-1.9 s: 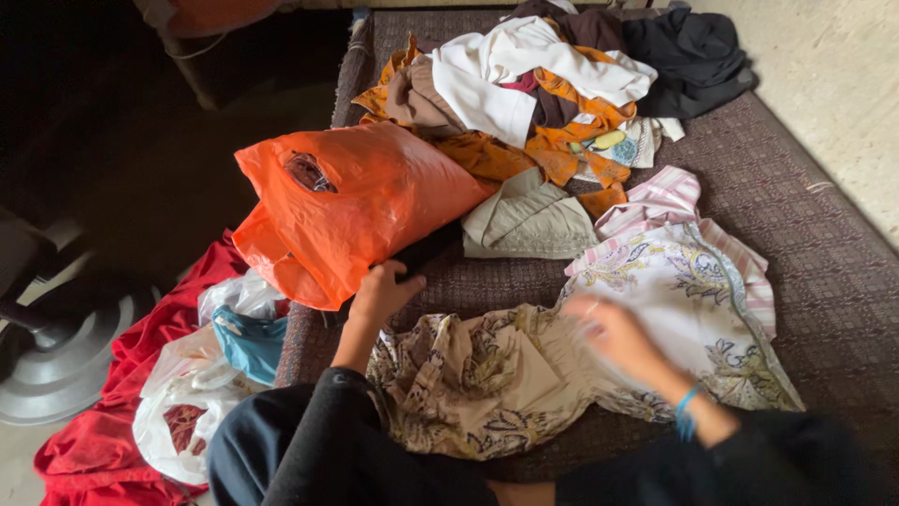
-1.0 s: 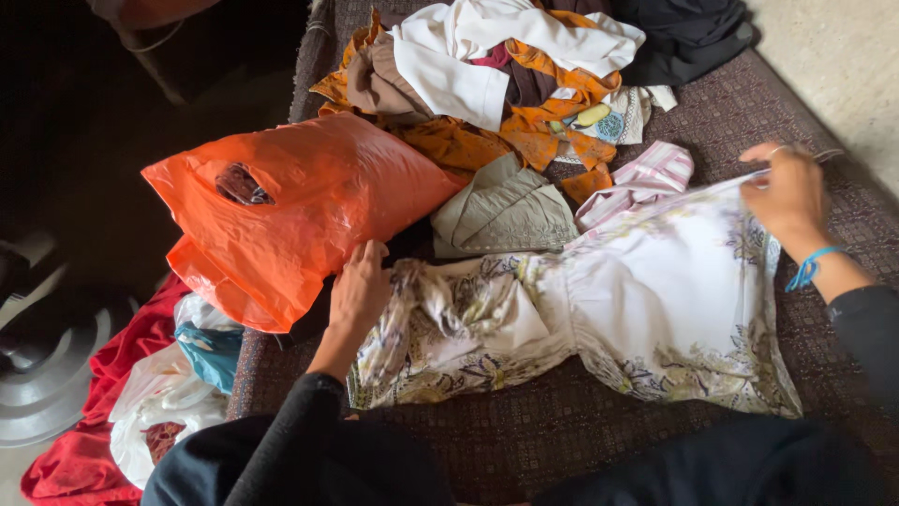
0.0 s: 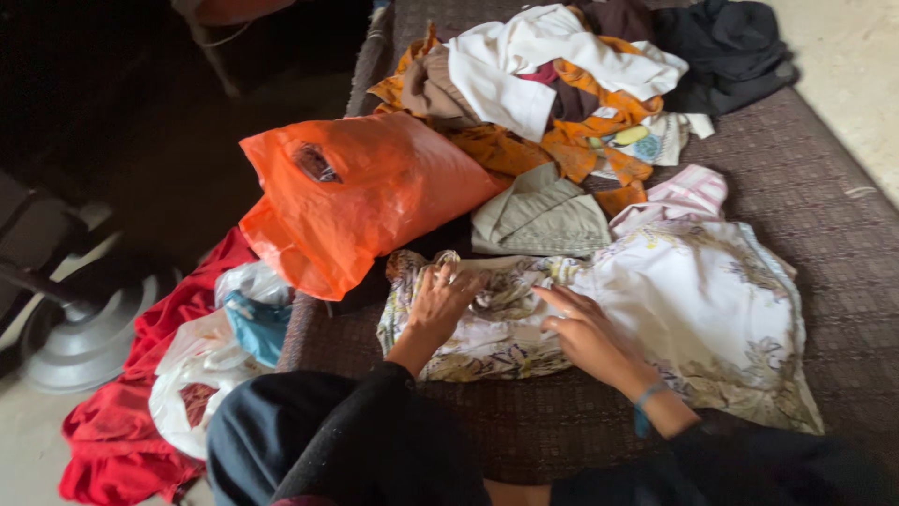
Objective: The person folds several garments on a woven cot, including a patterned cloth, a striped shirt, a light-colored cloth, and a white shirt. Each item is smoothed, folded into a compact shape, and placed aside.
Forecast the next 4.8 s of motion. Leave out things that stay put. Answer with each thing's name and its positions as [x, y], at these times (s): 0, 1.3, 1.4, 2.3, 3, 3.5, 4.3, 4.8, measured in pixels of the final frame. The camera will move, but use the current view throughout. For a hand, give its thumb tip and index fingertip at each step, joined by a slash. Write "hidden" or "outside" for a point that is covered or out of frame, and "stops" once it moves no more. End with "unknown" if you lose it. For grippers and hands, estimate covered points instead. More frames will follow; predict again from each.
white floral patterned garment: [604, 306] [604, 319] [601, 317] [604, 324] [609, 314] [604, 315] [621, 345] [611, 342]
left hand: [459, 303]/[486, 271] [489, 314]/[462, 277] [488, 316]/[459, 280] [482, 379]/[536, 347] [485, 361]/[531, 347] [478, 360]/[527, 343] [554, 361]/[559, 326] [507, 304]/[504, 289]
right hand: [570, 333]/[552, 332] [515, 318]/[513, 285] [532, 309]/[531, 276] [804, 382]/[801, 357] [846, 360]/[861, 366] [790, 381]/[799, 387] [749, 314]/[740, 279] [722, 236]/[698, 216]

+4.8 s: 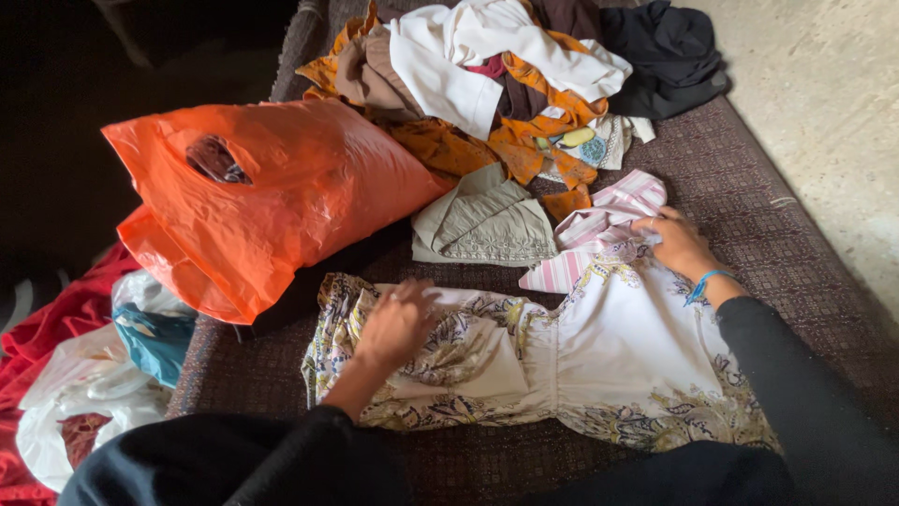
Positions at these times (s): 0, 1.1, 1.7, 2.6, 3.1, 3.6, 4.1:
left hand: [440, 316]/[438, 299] [371, 301]/[390, 282] [365, 305]/[381, 289] [374, 289]/[359, 262] [347, 301]/[346, 260] [348, 302]/[358, 259] [372, 303]/[364, 266]
right hand: [658, 247]/[637, 226] [683, 263]/[680, 242] [723, 278]/[710, 239] [746, 260]/[745, 219] [519, 367]/[500, 335] [420, 385]/[412, 342] [444, 348]/[456, 305]

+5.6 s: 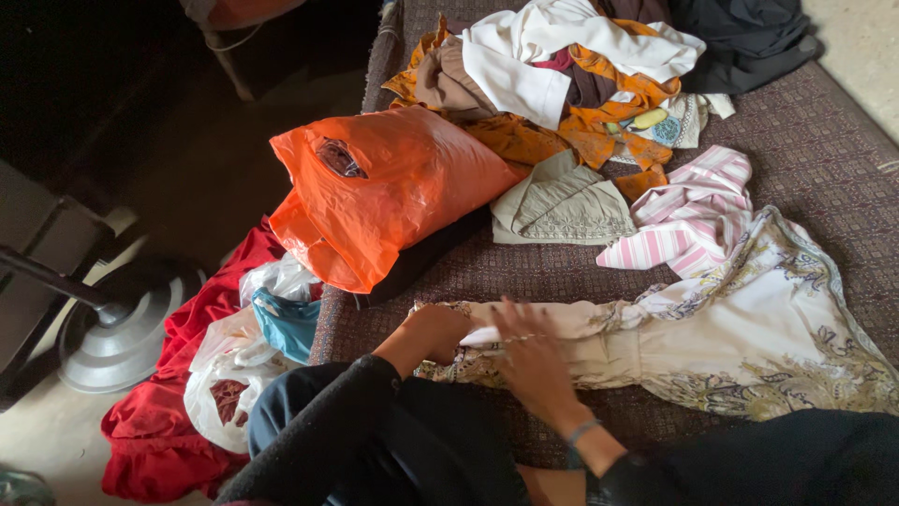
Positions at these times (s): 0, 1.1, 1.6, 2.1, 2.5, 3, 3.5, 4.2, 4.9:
white floral patterned garment: [653, 340] [653, 334] [680, 340] [694, 343] [690, 342] [664, 333] [623, 329] [661, 326] [663, 327]
left hand: [443, 353]/[478, 333] [469, 305]/[461, 316] [534, 324]/[523, 319] [566, 340]/[558, 330] [545, 331]/[548, 330] [487, 245]/[461, 240] [439, 291]/[407, 270] [506, 309]/[481, 281] [524, 359]/[519, 360]
right hand: [493, 352]/[494, 307] [484, 355]/[486, 312] [532, 376]/[525, 350] [565, 345]/[564, 307] [549, 310]/[545, 279] [476, 313]/[486, 260] [578, 310]/[565, 279] [509, 293]/[517, 266] [510, 299]/[511, 285]

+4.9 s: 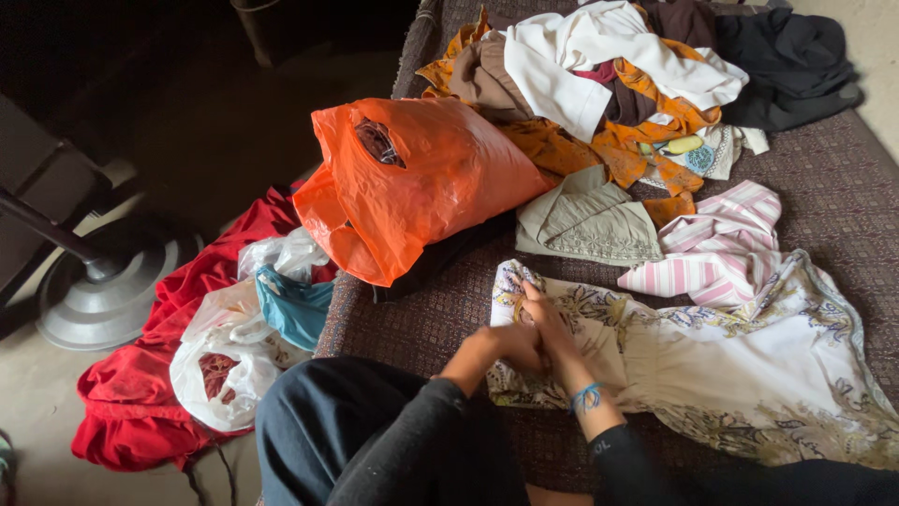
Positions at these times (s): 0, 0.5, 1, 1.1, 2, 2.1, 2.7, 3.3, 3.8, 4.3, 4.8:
white floral patterned garment: [688, 354] [710, 360] [738, 372] [740, 372] [700, 375] [707, 373] [707, 379] [650, 379] [645, 383] [651, 372] [656, 371]
left hand: [539, 368]/[533, 367] [550, 312]/[514, 309] [634, 358]/[614, 315] [624, 343]/[610, 314] [607, 366]/[595, 320] [622, 390]/[615, 340] [601, 356]/[556, 318] [625, 403]/[605, 331] [647, 392]/[663, 371] [653, 405]/[651, 387] [603, 345]/[572, 326]
right hand: [533, 305]/[533, 290] [547, 328]/[530, 326] [625, 367]/[641, 324] [590, 380]/[602, 344] [629, 365]/[602, 368] [654, 366]/[642, 342] [604, 386]/[619, 336] [645, 369]/[639, 348] [626, 303]/[604, 283] [617, 267]/[617, 267] [606, 364]/[606, 332]

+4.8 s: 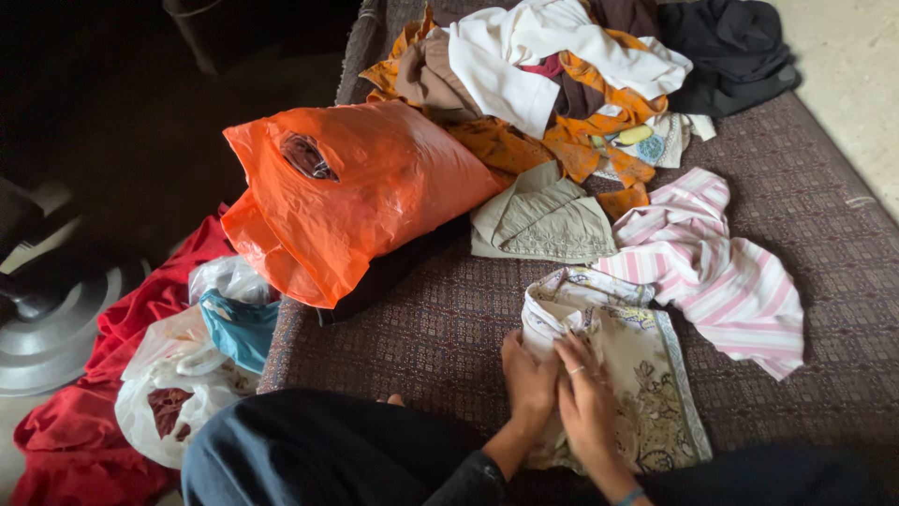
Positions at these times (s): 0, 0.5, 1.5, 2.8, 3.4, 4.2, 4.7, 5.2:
white floral patterned garment: [611, 372] [557, 379] [569, 378] [573, 375] [555, 376] [553, 376] [550, 384] [543, 379]
left hand: [557, 351]/[526, 334] [514, 359]/[470, 338] [527, 354]/[481, 331] [529, 353]/[482, 329] [531, 371]/[485, 337] [500, 357]/[459, 327] [501, 331]/[483, 284] [487, 301]/[455, 284]
right hand: [563, 369]/[560, 337] [542, 378]/[530, 344] [538, 281]/[527, 256] [548, 283]/[548, 262] [570, 387]/[561, 356] [496, 468]/[497, 399] [548, 429]/[540, 385] [543, 306]/[523, 275]

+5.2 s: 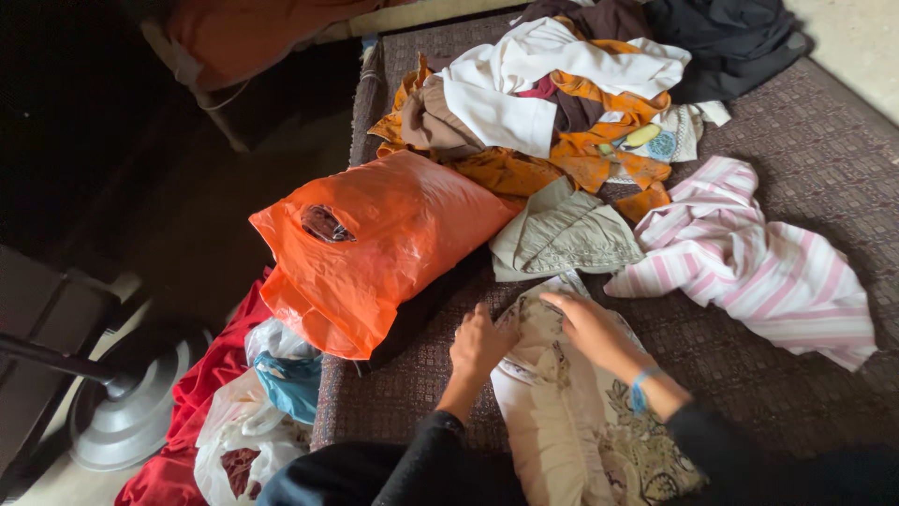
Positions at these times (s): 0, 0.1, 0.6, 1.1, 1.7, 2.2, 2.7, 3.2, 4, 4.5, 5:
white floral patterned garment: [583, 401] [583, 397] [584, 411] [597, 432] [603, 433] [611, 435] [592, 428] [582, 412] [590, 417] [662, 400] outside
left hand: [514, 327]/[482, 313] [515, 339]/[480, 306] [498, 332]/[498, 320] [520, 379]/[533, 364] [544, 396]/[565, 371] [536, 390]/[529, 360] [531, 390]/[524, 378] [592, 395]/[569, 360] [528, 379]/[528, 377] [695, 433]/[691, 390] outside/[889, 432]
right hand: [571, 325]/[547, 296] [551, 310]/[514, 286] [546, 317]/[536, 302] [603, 370]/[586, 343] [677, 381]/[650, 341] [568, 396]/[563, 359] [567, 392]/[560, 360] [583, 379]/[560, 381] [621, 420]/[619, 374] [739, 414]/[679, 388] outside

